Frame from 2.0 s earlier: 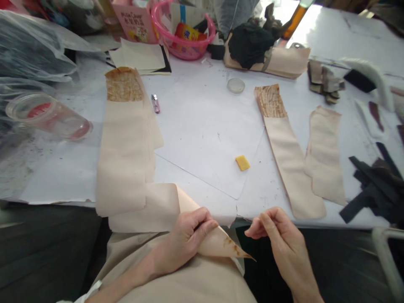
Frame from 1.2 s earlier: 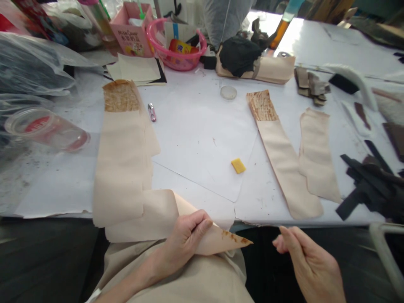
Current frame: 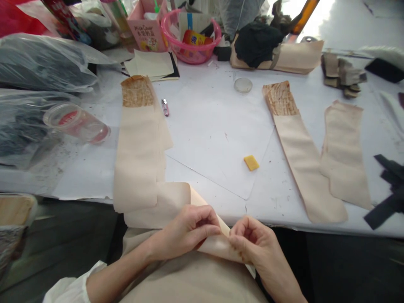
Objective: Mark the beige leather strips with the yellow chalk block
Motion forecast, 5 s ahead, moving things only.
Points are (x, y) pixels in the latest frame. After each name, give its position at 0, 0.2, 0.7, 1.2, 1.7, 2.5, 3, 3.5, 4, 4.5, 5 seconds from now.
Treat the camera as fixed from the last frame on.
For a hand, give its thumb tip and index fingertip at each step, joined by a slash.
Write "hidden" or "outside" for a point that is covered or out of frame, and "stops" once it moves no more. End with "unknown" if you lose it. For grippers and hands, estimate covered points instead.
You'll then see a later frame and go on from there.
beige leather strip with brown-flecked end: (183, 205) (184, 203) (184, 204) (186, 203) (184, 213) (193, 225) (196, 228) (195, 228) (181, 198) (183, 199) (194, 224)
left hand: (219, 226)/(212, 234) (218, 223)/(210, 233) (219, 216)/(210, 228) (221, 215)/(217, 225) (197, 180)/(192, 189) (200, 202)/(203, 207) (221, 215)/(220, 211) (212, 200)/(216, 207) (217, 208)/(214, 213) (221, 221)/(215, 228) (214, 198)/(206, 207)
right hand: (228, 234)/(240, 242) (247, 220)/(248, 240) (287, 274)/(281, 236) (251, 246)/(247, 230) (230, 235)/(240, 257) (228, 243)/(242, 264) (228, 240)/(238, 261) (228, 243)/(240, 263) (229, 242)/(241, 262) (226, 245)/(240, 264) (226, 245)/(237, 267)

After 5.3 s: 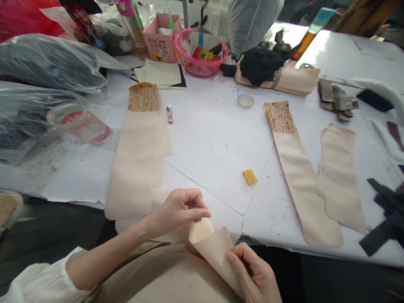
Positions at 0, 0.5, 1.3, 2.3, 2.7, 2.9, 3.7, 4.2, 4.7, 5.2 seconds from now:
beige leather strip with brown-flecked end: (197, 231) (193, 218) (162, 200) (162, 191) (163, 189) (160, 188) (163, 190) stops
left hand: (211, 212)/(200, 214) (212, 193)/(215, 178) (189, 177)/(189, 155) (218, 188)/(226, 178) (217, 190)/(224, 174) (216, 190)/(224, 174) (216, 191)/(223, 174) stops
right hand: (230, 252)/(232, 270) (255, 198)/(252, 202) (226, 189)/(223, 186) (229, 206)/(223, 193) (224, 198)/(222, 182) (237, 206)/(231, 192) (222, 197)/(220, 183) (224, 201)/(221, 186) (228, 205)/(225, 189) (229, 203)/(226, 189)

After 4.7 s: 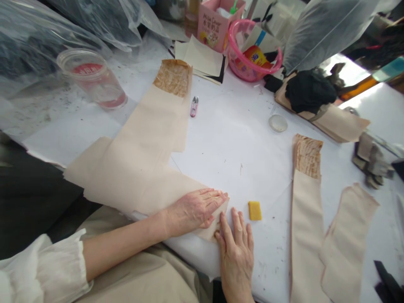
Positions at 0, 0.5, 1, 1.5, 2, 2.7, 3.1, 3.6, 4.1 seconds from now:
beige leather strip with brown-flecked end: (158, 189) (157, 189) (156, 188) (156, 187) (157, 190) (158, 190) (164, 177) (163, 179) (161, 175)
left hand: (213, 216)/(229, 200) (212, 216)/(228, 200) (212, 215)/(228, 200) (213, 215)/(228, 200) (213, 216)/(228, 200) (215, 213)/(230, 199) (217, 200)/(232, 184) (217, 211)/(232, 187) (216, 213)/(232, 191)
right hand: (220, 233)/(222, 214) (221, 232)/(224, 214) (223, 235)/(226, 216) (223, 231)/(226, 212) (221, 232)/(223, 214) (226, 221)/(231, 203) (227, 219)/(232, 202) (219, 229)/(223, 209) (220, 228)/(225, 207)

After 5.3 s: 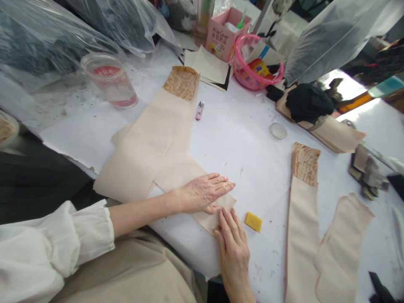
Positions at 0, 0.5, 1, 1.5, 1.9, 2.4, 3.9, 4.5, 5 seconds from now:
beige leather strip with brown-flecked end: (174, 172) (176, 163) (175, 163) (175, 163) (177, 162) (177, 163) (176, 163) (179, 164) (178, 161)
left hand: (221, 205)/(234, 186) (231, 190)/(239, 186) (230, 191)/(238, 186) (230, 191)/(237, 187) (230, 191)/(236, 188) stops
right hand: (220, 229)/(223, 211) (220, 216)/(226, 199) (221, 216)/(228, 198) (219, 219)/(227, 201) (219, 229)/(226, 209) (217, 234)/(223, 213) (219, 246)/(222, 225) (215, 239)/(221, 218) (216, 243)/(222, 221)

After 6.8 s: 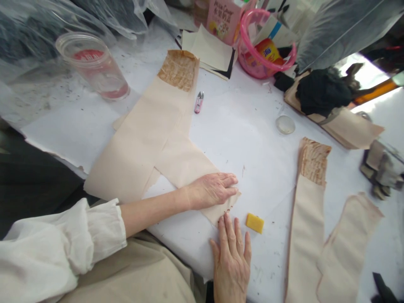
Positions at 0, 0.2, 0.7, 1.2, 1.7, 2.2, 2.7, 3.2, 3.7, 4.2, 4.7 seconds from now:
yellow chalk block: (254, 223) (254, 223) (254, 223) (254, 223) (254, 223) (254, 223) (254, 223) (256, 224) (255, 227) (250, 227) (243, 212)
left hand: (228, 196)/(236, 193) (229, 195)/(235, 193) (229, 195)/(236, 192) (229, 195)/(236, 192) (230, 196)/(236, 193) (229, 196)/(236, 193) (229, 196)/(236, 193) (229, 194)/(241, 193) (232, 201)/(236, 201) stops
right hand: (213, 239)/(222, 217) (216, 240)/(229, 218) (219, 242)/(232, 220) (224, 240)/(232, 220) (226, 231)/(229, 216) (228, 225)/(228, 216) (228, 220)/(227, 211) (249, 218)/(263, 211) (246, 221)/(261, 220) (244, 224)/(248, 221) (240, 214)/(241, 211)

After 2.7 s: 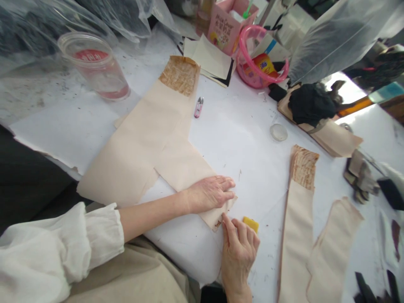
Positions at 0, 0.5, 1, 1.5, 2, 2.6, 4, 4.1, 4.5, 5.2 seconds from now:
yellow chalk block: (251, 224) (252, 227) (252, 229) (247, 230) (240, 215) (227, 218) (228, 218) (230, 221) (229, 227) (227, 213)
left hand: (226, 199)/(233, 196) (226, 197)/(237, 197) (229, 205)/(233, 204) stops
right hand: (225, 223)/(224, 214) (245, 221)/(258, 213) (242, 224)/(256, 222) (240, 227)/(243, 224) (237, 217)/(237, 214) (232, 224)/(231, 230) (232, 221)/(228, 221) (232, 222)/(229, 221) (232, 226)/(229, 225) (230, 217)/(226, 213)

